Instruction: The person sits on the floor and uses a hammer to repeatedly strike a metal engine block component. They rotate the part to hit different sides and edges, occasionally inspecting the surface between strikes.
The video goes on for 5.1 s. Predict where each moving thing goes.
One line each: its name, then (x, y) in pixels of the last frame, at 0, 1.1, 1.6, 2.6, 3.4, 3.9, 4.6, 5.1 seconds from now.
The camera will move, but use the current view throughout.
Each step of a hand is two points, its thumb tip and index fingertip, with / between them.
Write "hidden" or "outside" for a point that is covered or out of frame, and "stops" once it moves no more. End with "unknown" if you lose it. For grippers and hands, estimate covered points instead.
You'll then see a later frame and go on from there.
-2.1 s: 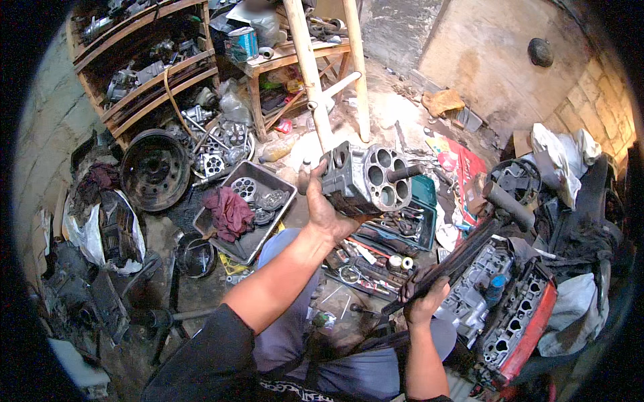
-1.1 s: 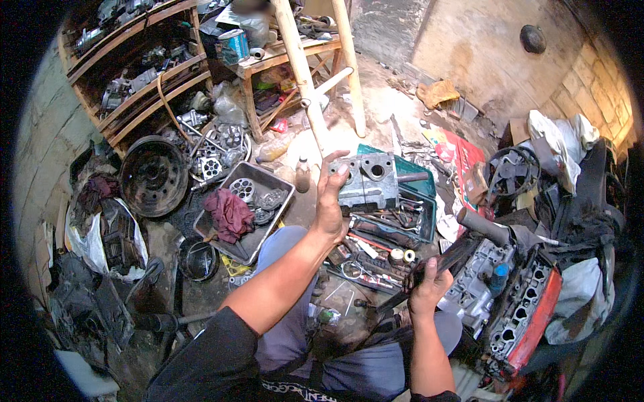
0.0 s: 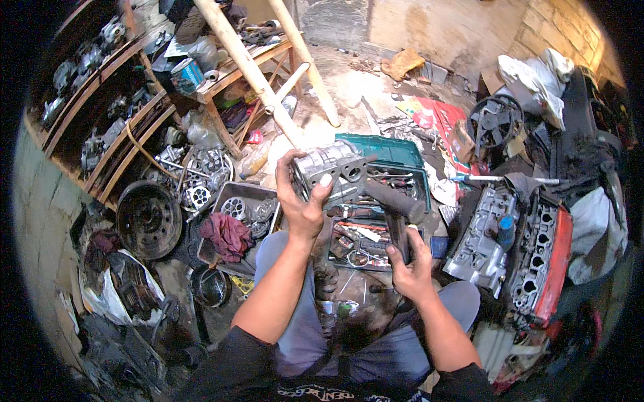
silver metal cylinder block: (329, 173) (319, 187) (323, 187) (326, 189) (346, 196) (351, 205) (346, 212) (341, 211)
dark steel hammer: (399, 236) (405, 247) (413, 246) (437, 242) (381, 248) (382, 250) (405, 243) (405, 247)
left hand: (325, 179)/(303, 154) (321, 187)/(294, 165) (322, 184)/(296, 164) (301, 176)/(305, 164) (325, 176)/(338, 177) (342, 193)/(332, 207) (328, 194)/(339, 202) (325, 191)/(332, 199)
right hand: (392, 247)/(401, 230) (395, 249)/(403, 240) (403, 253)/(412, 242) (442, 234)/(426, 241) (377, 253)/(383, 242) (378, 253)/(384, 242) (398, 246)/(402, 239) (395, 246)/(402, 237)

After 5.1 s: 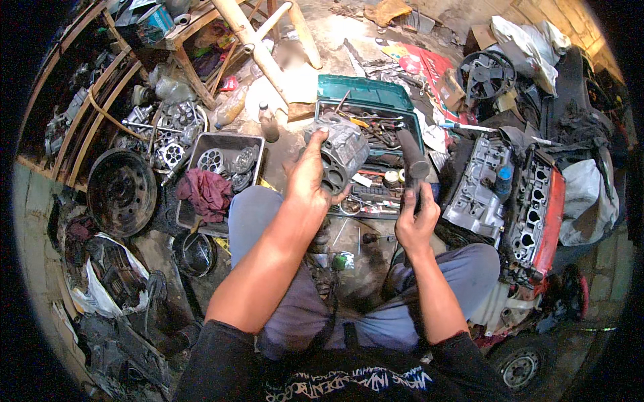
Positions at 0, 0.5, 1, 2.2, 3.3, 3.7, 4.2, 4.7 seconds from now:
silver metal cylinder block: (342, 151) (360, 152) (368, 150) (300, 177) (301, 179) (299, 177) (301, 176) (339, 140)
dark steel hammer: (416, 191) (407, 195) (409, 190) (412, 222) (416, 238) (418, 259) (428, 245) (407, 224)
left hand: (324, 128)/(329, 139) (346, 131)/(346, 137) (369, 169)/(327, 114) (306, 185)/(263, 144) (332, 192)/(288, 148) (325, 188)/(284, 147) (328, 192)/(287, 147) (359, 157)/(338, 114)
right hand: (405, 189)/(412, 180) (411, 157)/(407, 165) (407, 164)/(397, 169) (417, 191)/(413, 186) (414, 261)/(422, 232) (403, 261)/(417, 229) (417, 260)/(433, 223) (407, 240)/(408, 208)

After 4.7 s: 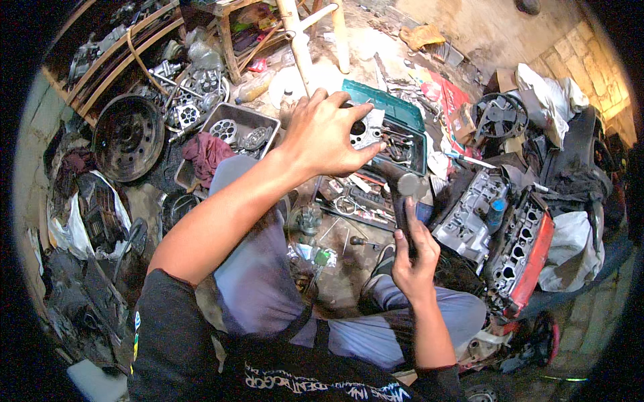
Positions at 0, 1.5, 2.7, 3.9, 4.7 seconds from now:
silver metal cylinder block: (360, 128) (358, 126) (388, 124) (408, 142) (381, 149)
dark steel hammer: (404, 219) (404, 221) (415, 181) (459, 185) (439, 209)
left hand: (374, 147)/(365, 106) (370, 144)/(362, 106) (365, 97)/(362, 85) (367, 98)/(399, 103) (346, 89)/(374, 107)
right hand: (400, 236)/(408, 204) (397, 234)/(413, 205) (420, 156)/(409, 158) (457, 158)/(454, 147) (432, 195)/(420, 171)

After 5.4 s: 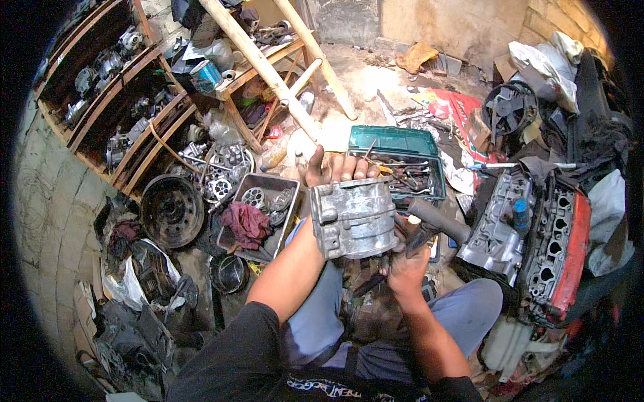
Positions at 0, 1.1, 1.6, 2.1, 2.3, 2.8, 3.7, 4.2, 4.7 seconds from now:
silver metal cylinder block: (354, 217) (369, 212) (363, 232) (337, 176) (336, 184) (342, 186) (356, 189) stops
dark steel hammer: (415, 243) (392, 252) (395, 271) (409, 239) (392, 276) (401, 276) (381, 253) (386, 258) (378, 251)
left hand: (314, 144)/(327, 185) (351, 169)/(377, 157) (370, 208)/(358, 198) (348, 181)/(327, 151) (346, 179)/(325, 152) (353, 174)/(334, 154) (370, 186)/(350, 162) (363, 183)/(345, 161) (363, 184)/(344, 161)
right hand: (390, 238)/(395, 220) (415, 214)/(389, 212) (397, 215)/(391, 224) (409, 217)/(410, 219) (393, 249)/(400, 247) (400, 266)/(399, 272) (382, 263)/(383, 271) (379, 265)/(380, 267) (375, 265)/(379, 265)

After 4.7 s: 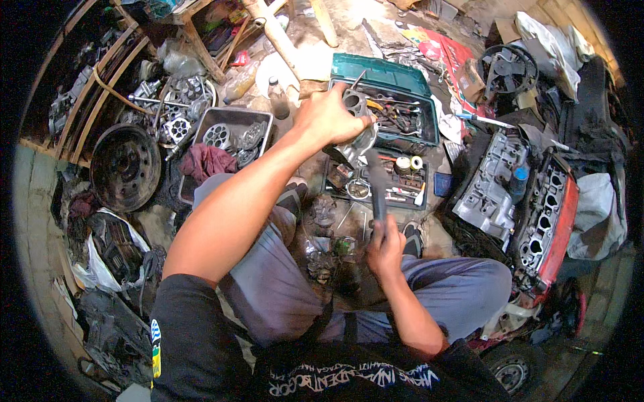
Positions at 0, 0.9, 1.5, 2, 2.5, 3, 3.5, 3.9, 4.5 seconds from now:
silver metal cylinder block: (353, 127) (352, 126) (338, 122) (359, 123) (368, 122) (378, 121) (377, 136) (371, 153) (362, 153)
dark steel hammer: (379, 206) (378, 203) (390, 209) (418, 189) (421, 194) (407, 195) (406, 196) (405, 209) (403, 227)
left hand: (368, 125)/(341, 93) (363, 124)/(336, 86) (353, 117)/(324, 85) (364, 103)/(335, 82) (363, 101)/(353, 77) (376, 132)/(359, 76) (378, 160)/(381, 105) (374, 179)/(386, 130) (364, 182)/(377, 133)
right hand: (376, 223)/(381, 222) (379, 219)/(380, 221) (389, 212)/(390, 220) (416, 199)/(405, 204) (406, 207)/(404, 201) (401, 204)/(403, 201) (403, 208)/(403, 205) (404, 217)/(401, 222) (393, 227)/(398, 221)

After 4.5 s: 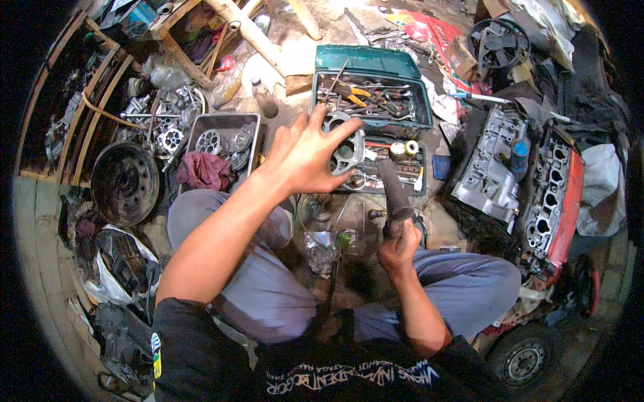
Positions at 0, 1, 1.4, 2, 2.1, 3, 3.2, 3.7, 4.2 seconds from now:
silver metal cylinder block: (340, 144) (344, 141) (349, 147) (347, 145) (346, 143) (351, 156) (364, 161) (373, 172) (380, 173)
dark steel hammer: (395, 216) (396, 220) (385, 200) (392, 222) (387, 195) (402, 192) (402, 203) stops
left hand: (346, 173)/(354, 121) (346, 166)/(352, 113) (345, 169)/(349, 117) (343, 166)/(349, 114) (342, 167)/(349, 116) (350, 183)/(353, 119) (360, 192)/(364, 128) (368, 205)/(382, 133) (377, 203)/(373, 123)
right hand: (384, 216)/(390, 210) (384, 212)/(392, 209) (388, 208)/(390, 210) (382, 213)/(392, 207) (381, 212)/(391, 207) (404, 193)/(395, 203) (409, 189)/(394, 203) (420, 179)/(397, 190) (415, 177)/(390, 181)

